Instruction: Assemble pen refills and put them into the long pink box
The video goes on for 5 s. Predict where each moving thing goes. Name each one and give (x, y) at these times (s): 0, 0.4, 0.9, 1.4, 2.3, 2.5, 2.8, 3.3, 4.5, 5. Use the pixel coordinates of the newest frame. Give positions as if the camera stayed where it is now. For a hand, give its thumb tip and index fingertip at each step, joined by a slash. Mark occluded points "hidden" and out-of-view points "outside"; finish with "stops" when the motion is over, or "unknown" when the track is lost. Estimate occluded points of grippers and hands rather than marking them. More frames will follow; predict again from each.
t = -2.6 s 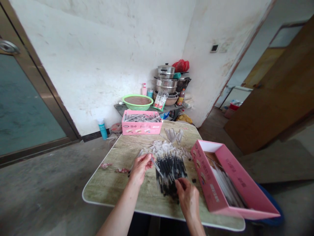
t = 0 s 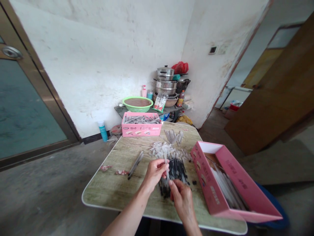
translucent pen barrel: (167, 168) (210, 167) (188, 169) (166, 171) (172, 172) (172, 171) (167, 175) (162, 176) (162, 177) (171, 174)
small bunch of gray pens: (136, 164) (138, 158) (140, 160) (138, 167) (146, 120) hidden hidden hidden hidden hidden
left hand: (170, 164)/(170, 162) (142, 159)/(143, 157) (140, 162)/(141, 161) (166, 173)/(167, 169) (149, 121)/(147, 120) (162, 147)/(164, 147) (165, 160)/(169, 163) (159, 162)/(162, 165) (155, 158)/(158, 160) (159, 143)/(159, 144)
right hand: (171, 181)/(170, 192) (210, 182)/(213, 186) (203, 183)/(203, 183) (164, 183)/(162, 193) (174, 184)/(170, 192) (174, 184)/(168, 191) (170, 187)/(164, 195) (166, 187)/(160, 197) (164, 187)/(164, 195) (174, 183)/(168, 189)

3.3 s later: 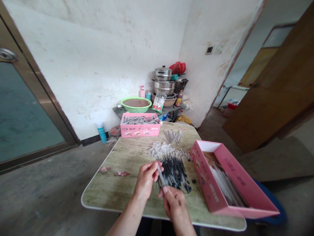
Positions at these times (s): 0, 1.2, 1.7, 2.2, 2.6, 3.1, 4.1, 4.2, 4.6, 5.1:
translucent pen barrel: (161, 176) (161, 177) (170, 174) (166, 175) (162, 174) (161, 175) (161, 175) (161, 175) (161, 175) (159, 171)
left hand: (158, 162)/(162, 165) (154, 158)/(157, 160) (158, 143)/(158, 144) (164, 164)/(168, 167) (159, 160)/(162, 163) (157, 161)/(160, 164) (157, 162)/(159, 164) (157, 162)/(159, 164) (157, 162)/(159, 164) (153, 158)/(155, 159)
right hand: (166, 187)/(160, 197) (164, 187)/(164, 195) (173, 182)/(168, 189) (175, 178)/(163, 187) (170, 183)/(164, 193) (169, 183)/(163, 192) (166, 185)/(165, 191) (168, 184)/(164, 191) (168, 184)/(163, 192) (170, 187)/(169, 195)

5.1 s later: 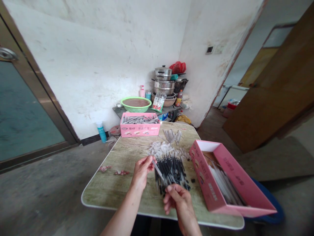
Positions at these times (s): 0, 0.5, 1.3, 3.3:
translucent pen barrel: (158, 170) (158, 169) (141, 155) (165, 192)
black pen refill: hidden (179, 178) (173, 187) hidden
left hand: (153, 157)/(155, 159) (154, 158)/(155, 159) (143, 154)/(144, 154) (167, 186)/(169, 179)
right hand: (170, 186)/(169, 194) (183, 180)/(182, 181) (178, 191)/(178, 201) outside

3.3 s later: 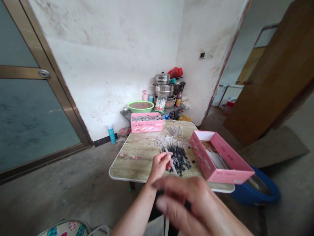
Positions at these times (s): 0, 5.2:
left hand: (172, 155)/(173, 154) (163, 145)/(164, 140)

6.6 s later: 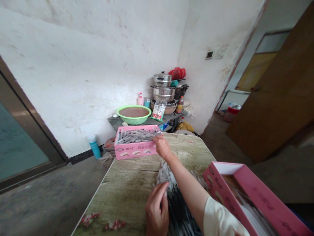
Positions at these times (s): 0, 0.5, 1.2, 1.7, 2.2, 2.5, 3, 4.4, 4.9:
translucent pen barrel: hidden hidden hidden hidden (249, 218) (251, 221) (208, 219) (161, 211) (158, 210)
left hand: (164, 195)/(169, 185) (162, 196)/(167, 186) (160, 185)/(159, 177) (164, 193)/(165, 180) (163, 200)/(166, 187) (162, 199)/(165, 187) (196, 225)/(195, 212) (160, 203)/(159, 198) (156, 202)/(155, 196)
right hand: (154, 143)/(153, 141) (151, 146)/(148, 146) (197, 205)/(188, 193) (267, 231)/(262, 222) (257, 230)/(250, 216) (261, 229)/(262, 235) outside outside outside

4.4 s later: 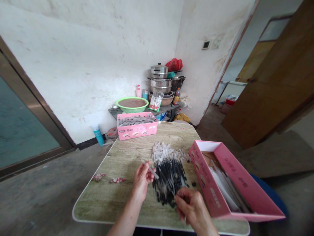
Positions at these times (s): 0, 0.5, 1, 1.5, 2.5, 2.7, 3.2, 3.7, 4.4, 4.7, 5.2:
translucent pen barrel: (151, 170) (148, 169) (148, 168) (156, 176) (149, 174) (148, 173) (151, 175) (152, 175) (153, 175) (154, 175) (156, 177)
black pen refill: (170, 195) (169, 201) (165, 194) (161, 185) hidden hidden hidden hidden hidden hidden hidden
small black pen end cap: hidden hidden hidden hidden hidden hidden hidden hidden (187, 179) (174, 190) (166, 187)
left hand: (149, 164)/(150, 163) (146, 163)/(147, 161) (149, 166)/(149, 163) (156, 171)/(157, 169) (149, 169)/(150, 166) (149, 170)/(149, 167) (152, 172)/(152, 167) (152, 171)/(153, 167) (153, 172)/(154, 168) (153, 170)/(153, 167) (153, 172)/(153, 170)
right hand: (175, 195)/(178, 205) (174, 207)/(178, 216) (173, 204)/(174, 214) (166, 191)/(167, 200) (170, 189)/(173, 201) (185, 185)/(183, 189) (188, 179)/(185, 180) (190, 180)/(186, 182) (189, 180)/(187, 182) (176, 186)/(177, 188) (167, 190)/(169, 187)

